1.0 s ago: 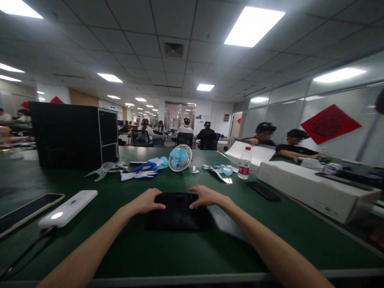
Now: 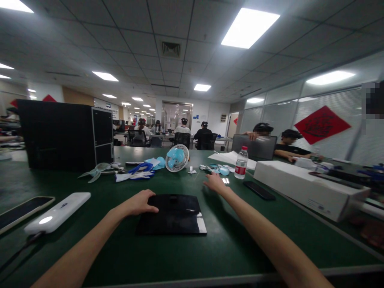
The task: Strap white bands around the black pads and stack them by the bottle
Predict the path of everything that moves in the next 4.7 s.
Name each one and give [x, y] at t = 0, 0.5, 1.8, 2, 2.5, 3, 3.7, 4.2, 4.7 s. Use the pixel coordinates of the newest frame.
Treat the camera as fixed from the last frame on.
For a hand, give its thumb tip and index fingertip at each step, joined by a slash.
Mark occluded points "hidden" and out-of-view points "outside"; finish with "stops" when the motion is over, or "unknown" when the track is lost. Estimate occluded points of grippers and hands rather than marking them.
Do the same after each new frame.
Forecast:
white band with strips: [221, 177] [217, 171] [176, 195] [178, 210] [175, 217] [175, 218] [174, 219] [172, 220] [171, 220]
left hand: [157, 209]/[157, 196] [157, 209]/[157, 195] [158, 191]/[158, 195] [159, 206]/[153, 212] [156, 214]/[151, 219] [155, 215]/[152, 218] [158, 217]/[174, 219] [159, 218]/[172, 221] [158, 218]/[171, 222]
right hand: [204, 183]/[206, 178] [216, 176]/[218, 174] [197, 198]/[197, 199] [199, 209]/[198, 210] [196, 214]/[194, 214] [195, 216]/[194, 215] [192, 214]/[189, 215] [180, 231]/[168, 230] [181, 239]/[168, 237]

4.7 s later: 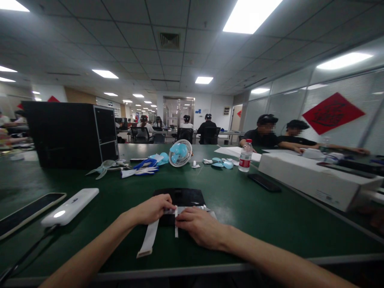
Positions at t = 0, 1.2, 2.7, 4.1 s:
black rectangular pad: [178, 205] [178, 205] [178, 205] [209, 189]
white band with strips: [176, 211] [176, 210] [176, 210] [199, 184]
left hand: [164, 211]/[177, 214] [163, 213]/[169, 216] [159, 212]/[162, 212] [148, 188]/[147, 190]
right hand: [186, 230]/[174, 229] [207, 218]/[197, 215] [197, 212]/[196, 211] [210, 176]/[210, 177]

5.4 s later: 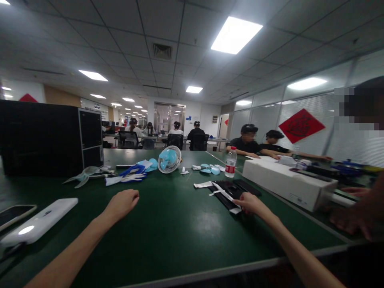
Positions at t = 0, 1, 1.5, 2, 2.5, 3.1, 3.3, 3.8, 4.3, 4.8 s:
black rectangular pad: [234, 195] [234, 195] [234, 195] [229, 195] [220, 203] [167, 214] stops
white band with strips: [220, 190] [213, 164] [208, 168] [212, 172] stops
left hand: [139, 198]/[138, 201] [139, 199]/[138, 202] [140, 200]/[139, 202] [143, 203]/[142, 205] [142, 202]/[142, 205] [152, 209]/[152, 196] [153, 211]/[153, 195] [151, 209]/[151, 195] stops
right hand: [233, 200]/[241, 208] [223, 169]/[223, 171] [216, 173]/[215, 174] [230, 187]/[233, 183] [222, 194]/[223, 191] [168, 200]/[166, 198] [170, 203]/[167, 197] [171, 199]/[168, 197] [204, 181]/[206, 178] [213, 181]/[215, 178]

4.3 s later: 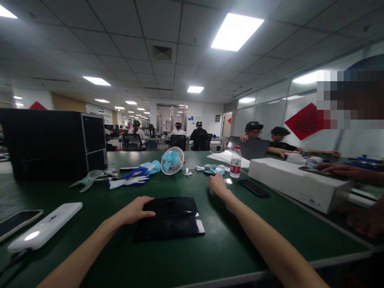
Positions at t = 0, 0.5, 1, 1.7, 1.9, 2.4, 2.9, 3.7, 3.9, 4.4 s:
white band with strips: [218, 172] [217, 174] [212, 163] [158, 184] [156, 181] [163, 213] [164, 221] stops
left hand: [153, 212]/[153, 198] [153, 213]/[153, 198] [153, 205]/[153, 194] [147, 186]/[148, 185] [144, 182]/[146, 182] [152, 211]/[148, 216] [149, 222]/[143, 226] [150, 223]/[162, 218] [150, 225]/[168, 222] [154, 224]/[166, 227]
right hand: [208, 182]/[209, 179] [218, 181]/[219, 179] [215, 166]/[215, 161] [190, 183]/[186, 178] [190, 184]/[187, 178] [192, 208]/[193, 210] [191, 215]/[189, 215] [190, 218]/[190, 216] [190, 217]/[190, 216] [174, 226]/[162, 229]

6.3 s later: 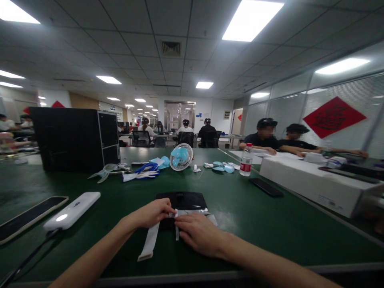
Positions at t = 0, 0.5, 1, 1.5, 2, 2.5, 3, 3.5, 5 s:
black rectangular pad: [181, 209] [181, 209] [181, 209] [181, 209] [181, 209] [178, 211] [214, 196] [252, 199] [249, 199]
white band with strips: [177, 214] [177, 214] [177, 214] [177, 214] [177, 214] [177, 213] [205, 191] [238, 192] [236, 188]
left hand: [169, 216]/[178, 217] [167, 216]/[174, 218] [164, 216]/[167, 215] [161, 216]/[165, 215] [161, 208]/[165, 210] [157, 199]/[161, 199] [149, 189]/[149, 189] [152, 192]/[152, 193] [154, 194]/[153, 197]
right hand: [180, 235]/[173, 230] [195, 227]/[186, 219] [206, 224]/[199, 220] [205, 224]/[199, 221] [194, 206]/[191, 205] [180, 198]/[178, 195] [217, 184]/[216, 184] [256, 191]/[255, 192] [253, 191]/[253, 194]

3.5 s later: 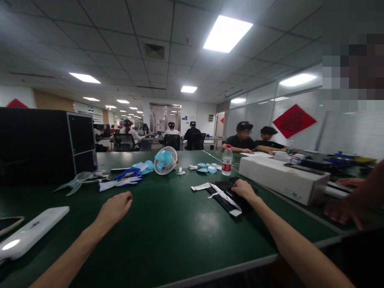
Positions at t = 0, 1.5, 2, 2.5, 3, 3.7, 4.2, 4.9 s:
black rectangular pad: [231, 197] [227, 197] [227, 197] [227, 197] [227, 198] [180, 212] [159, 223] [158, 221]
white band with strips: [218, 191] [215, 187] [211, 160] [206, 173] stops
left hand: [132, 200]/[132, 201] [133, 201]/[133, 205] [133, 201]/[133, 204] [134, 203]/[134, 205] [134, 204]/[133, 206] [143, 207]/[143, 200] [146, 221]/[146, 203] [145, 217]/[145, 201]
right hand: [234, 189]/[234, 190] [231, 189]/[231, 192] [218, 166]/[216, 166] [223, 179]/[224, 178] [233, 192]/[234, 187] [183, 200]/[181, 198] [163, 211]/[162, 198] [167, 216]/[168, 201]

